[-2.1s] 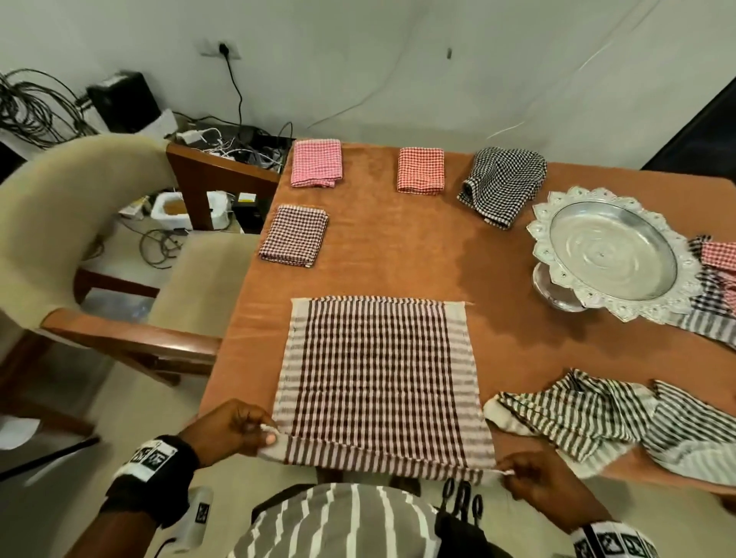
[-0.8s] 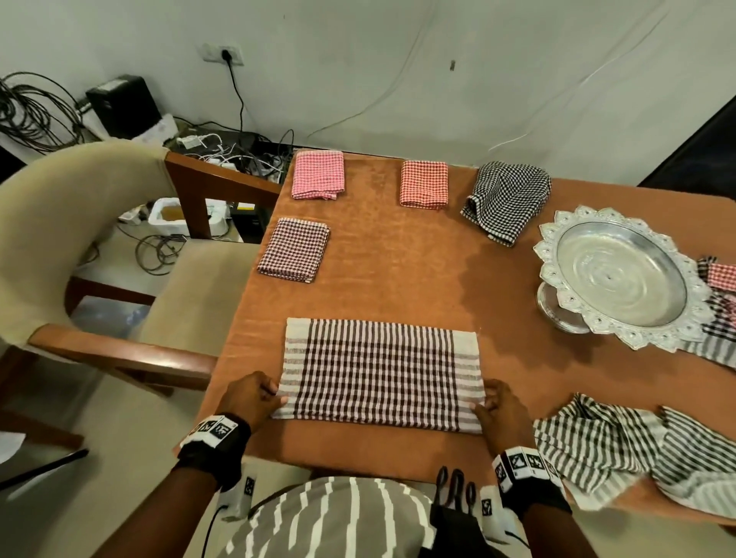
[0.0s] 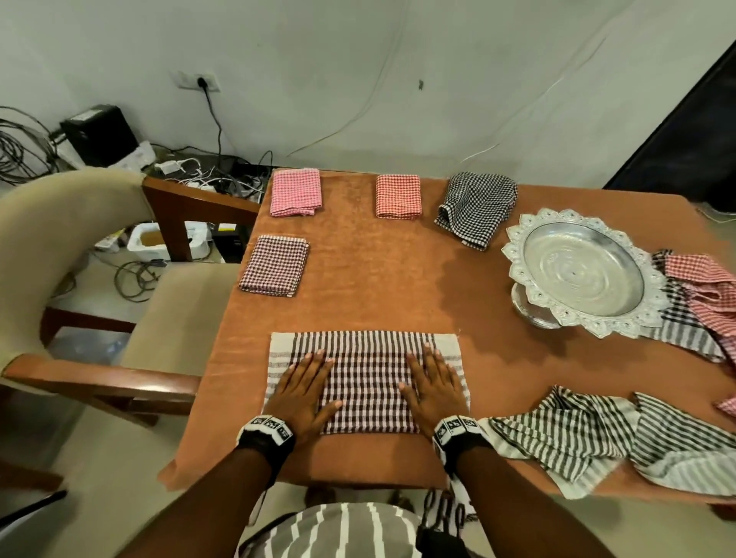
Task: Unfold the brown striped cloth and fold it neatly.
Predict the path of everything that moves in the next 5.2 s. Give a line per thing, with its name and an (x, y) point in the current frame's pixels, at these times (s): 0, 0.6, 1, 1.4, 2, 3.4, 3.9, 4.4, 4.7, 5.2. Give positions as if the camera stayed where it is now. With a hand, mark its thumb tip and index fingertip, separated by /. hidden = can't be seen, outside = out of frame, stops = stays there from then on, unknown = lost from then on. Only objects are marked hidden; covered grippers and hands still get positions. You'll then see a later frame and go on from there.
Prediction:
brown striped cloth: (366, 380) (369, 369) (364, 383) (367, 378) (375, 379) (355, 385) (356, 382) (383, 379) (393, 382) (419, 382)
left hand: (338, 400)/(329, 359) (358, 414)/(353, 382) (316, 410)/(299, 375) (366, 409)/(359, 370) (387, 384)/(380, 345) (317, 373)/(300, 338) (288, 379)/(272, 378) (329, 377)/(315, 324) (359, 380)/(359, 334) (387, 420)/(385, 357)
right hand: (404, 383)/(411, 350) (372, 415)/(378, 383) (411, 397)/(428, 367) (381, 411)/(388, 384) (380, 410)/(386, 371) (367, 374)/(377, 336) (348, 430)/(353, 394) (340, 356)/(335, 355) (393, 372)/(391, 365) (462, 384)/(467, 362)

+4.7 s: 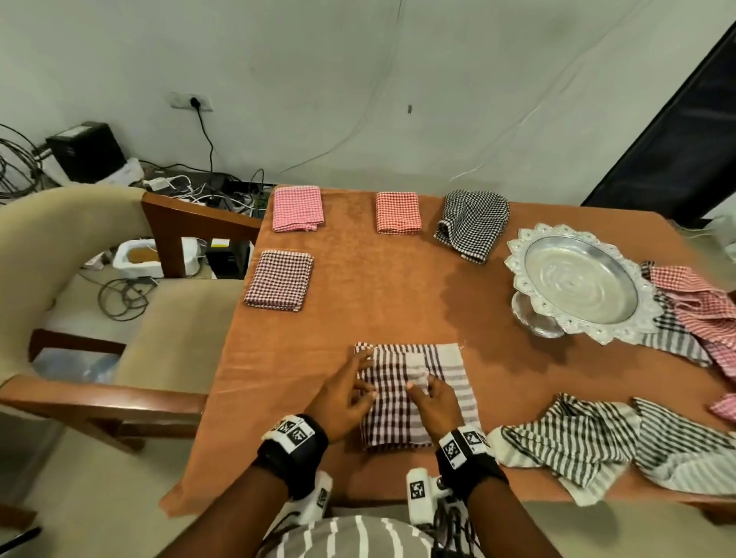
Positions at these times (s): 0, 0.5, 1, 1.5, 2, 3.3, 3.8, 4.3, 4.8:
brown striped cloth: (408, 394) (430, 393) (429, 389) (428, 393) (427, 392) (421, 395) (421, 395) (423, 381) (433, 424)
left hand: (375, 392)/(374, 345) (400, 433)/(395, 369) (397, 435)/(386, 357) (398, 436)/(385, 356) (407, 401)/(386, 349) (402, 388)/(386, 368) (409, 380)/(380, 364) (409, 365)/(391, 350) (408, 425)/(427, 421)
right hand: (406, 383)/(403, 376) (472, 394)/(475, 372) (405, 400)/(408, 361) (437, 409)/(450, 383) (424, 414)/(439, 375) (442, 415)/(445, 408) (433, 406)/(437, 406) (419, 418)/(407, 403) (460, 435)/(441, 433)

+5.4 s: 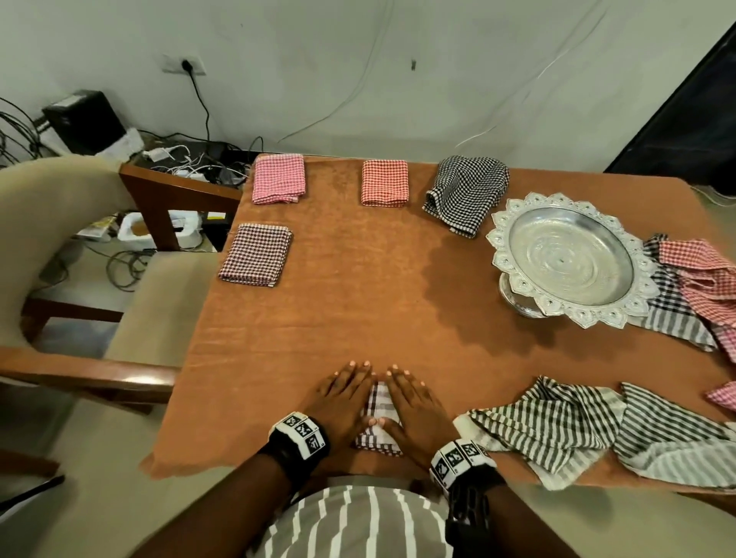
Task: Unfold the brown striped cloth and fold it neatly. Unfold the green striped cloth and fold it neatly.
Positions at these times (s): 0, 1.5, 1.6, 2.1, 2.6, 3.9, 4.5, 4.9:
brown striped cloth: (381, 414) (222, 387) (222, 388) stops
green striped cloth: (552, 427) (552, 427) (552, 427) (562, 422) (477, 378) (414, 358) (386, 193) (387, 320)
left hand: (377, 413)/(371, 370) (204, 401)/(201, 365) (204, 392)/(204, 357) (421, 406)/(426, 387) (478, 349)/(469, 349) (372, 328)/(354, 320) (229, 130)/(230, 116) (296, 382)/(303, 374)
right hand: (381, 415)/(388, 372) (202, 423)/(210, 375) (221, 403)/(230, 359) (498, 437)/(508, 403) (532, 374)/(526, 358) (471, 357)/(464, 355) (565, 187)/(551, 154) (495, 396)/(471, 372)

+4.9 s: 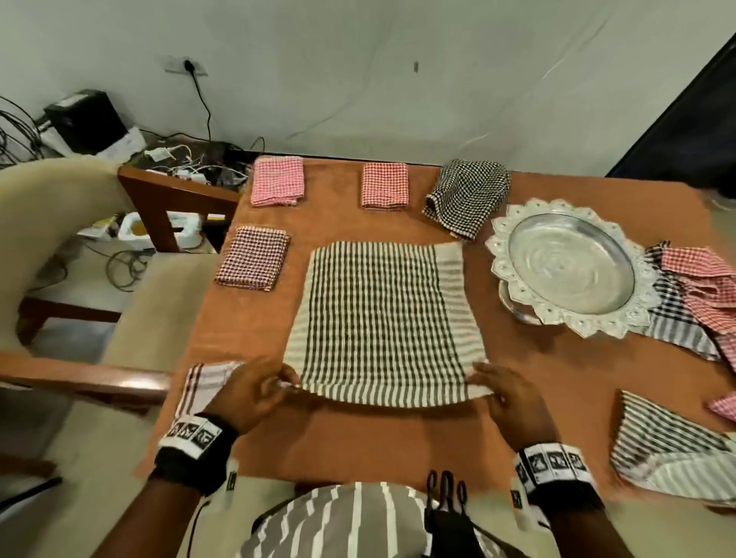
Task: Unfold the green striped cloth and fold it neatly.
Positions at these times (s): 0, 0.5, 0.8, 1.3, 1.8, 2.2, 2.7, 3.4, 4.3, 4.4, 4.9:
green striped cloth: (385, 324) (395, 369) (399, 371) (393, 363) (387, 353) (387, 352) (395, 365) (398, 369) (399, 365) stops
left hand: (290, 389)/(296, 382) (324, 439)/(321, 425) (365, 430)/(359, 373) (340, 392)/(336, 332) (336, 382)/(332, 299) (337, 381)/(333, 298) (340, 384)/(335, 342) (313, 426)/(314, 421) (304, 318)/(293, 317) (307, 331)/(288, 322) (315, 376)/(299, 383)
right hand: (492, 406)/(468, 381) (514, 460)/(492, 441) (400, 447)/(392, 400) (447, 389)/(460, 349) (430, 323)/(451, 296) (412, 315)/(427, 286) (448, 431)/(451, 423) (501, 447)/(494, 446) (489, 334)/(500, 327) (485, 347)/(499, 338) (440, 382)/(435, 366)

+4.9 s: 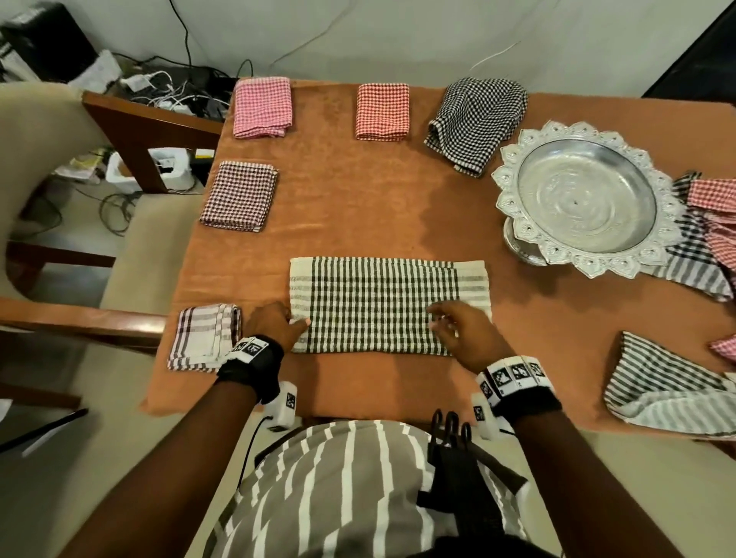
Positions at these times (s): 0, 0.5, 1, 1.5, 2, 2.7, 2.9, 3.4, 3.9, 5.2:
green striped cloth: (389, 305) (431, 291) (442, 308) (441, 308) (409, 299) (431, 238) (419, 274) (409, 337) (399, 327) (226, 327)
left hand: (308, 318)/(291, 325) (423, 327)/(416, 259) (413, 326)/(395, 285) (415, 325)/(393, 315) (388, 289)/(382, 257) (373, 227)/(374, 221) (360, 295)/(371, 289) (367, 326)/(355, 326) (387, 348)/(381, 307) (163, 328)/(143, 317)
right hand: (434, 324)/(430, 308) (407, 283)/(395, 281) (491, 332)/(489, 301) (483, 326)/(506, 297) (435, 324)/(438, 303) (494, 263)/(496, 251) (472, 324)/(468, 313) (464, 332)/(464, 316) (388, 351)/(392, 311) (242, 346)/(251, 318)

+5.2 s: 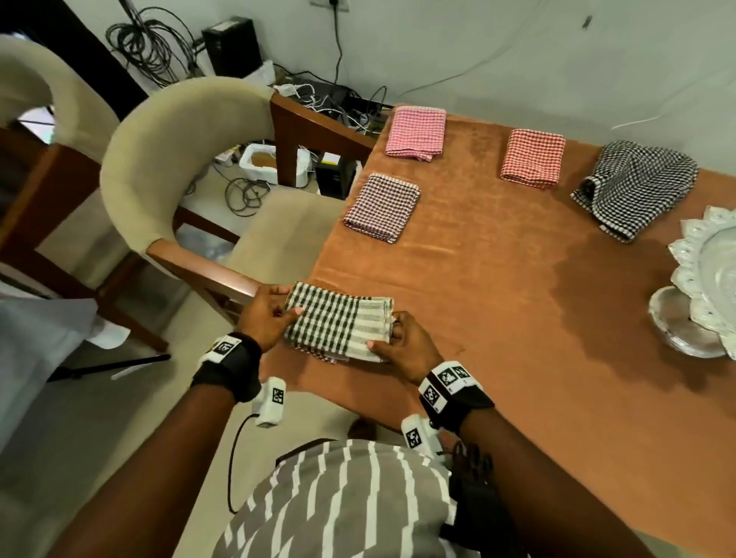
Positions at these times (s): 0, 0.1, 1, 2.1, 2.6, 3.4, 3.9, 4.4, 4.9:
green striped cloth: (339, 323) (331, 326) (341, 330) (378, 344) stops
left hand: (301, 309)/(286, 294) (296, 315)/(281, 300) (331, 321)/(320, 288) (592, 436)/(568, 410) outside (538, 263)/(547, 274) (599, 251)/(595, 252) (602, 216)/(590, 212) (504, 81)/(494, 95)
right hand: (368, 347)/(380, 323) (357, 345)/(370, 320) (357, 353)/(370, 314) outside outside/(732, 441) (722, 401)/(720, 367) (687, 405)/(705, 363) (716, 398)/(700, 384) outside

